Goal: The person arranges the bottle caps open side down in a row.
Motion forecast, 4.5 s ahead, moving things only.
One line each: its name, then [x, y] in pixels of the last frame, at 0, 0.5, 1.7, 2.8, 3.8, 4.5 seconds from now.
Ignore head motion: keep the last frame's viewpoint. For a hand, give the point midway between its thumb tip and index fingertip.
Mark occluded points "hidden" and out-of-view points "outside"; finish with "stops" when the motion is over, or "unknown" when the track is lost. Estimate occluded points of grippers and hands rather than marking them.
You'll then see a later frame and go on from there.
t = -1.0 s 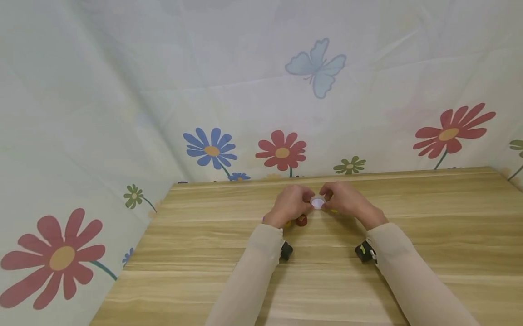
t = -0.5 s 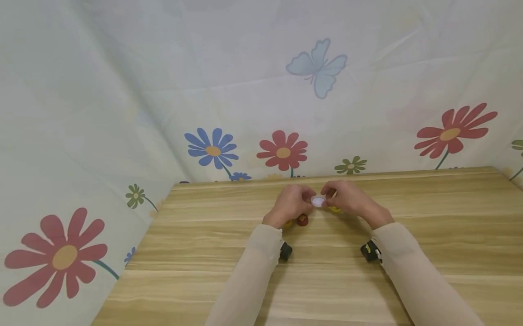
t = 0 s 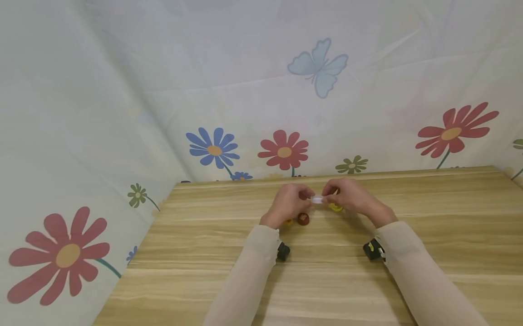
left hand: [306, 198] [307, 197] [309, 195] [310, 194] [311, 199] [311, 208]

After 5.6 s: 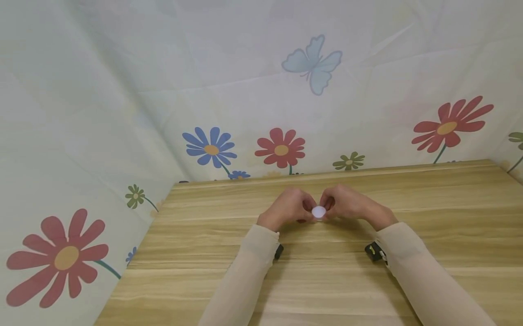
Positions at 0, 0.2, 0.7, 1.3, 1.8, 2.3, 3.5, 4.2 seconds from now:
right hand: [316, 212] [316, 213] [316, 213] [315, 214] [316, 214] [315, 209] [328, 201] [331, 200]

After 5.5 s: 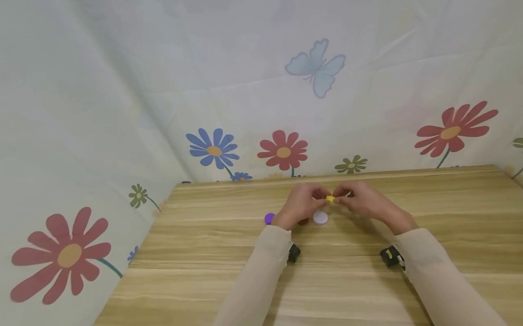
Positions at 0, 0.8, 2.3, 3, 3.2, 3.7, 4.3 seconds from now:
yellow bottle cap: [330, 198] [333, 196] [336, 210] [337, 213] stops
left hand: [323, 198] [324, 196] [327, 210] stops
right hand: [327, 199] [328, 195] [332, 211] [333, 214] [333, 214] [335, 215] [333, 211]

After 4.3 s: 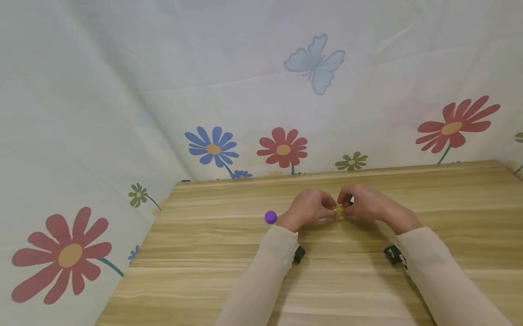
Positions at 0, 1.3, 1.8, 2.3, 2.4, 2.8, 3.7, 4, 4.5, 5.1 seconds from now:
left hand: [330, 210] [343, 198] [344, 199] [341, 197] [341, 197] [341, 195] [344, 191] [344, 193] [346, 198] [348, 201]
right hand: [333, 209] [351, 196] [351, 199] [349, 196] [350, 194] [350, 192] [352, 188] [352, 189] [350, 197] [350, 202]

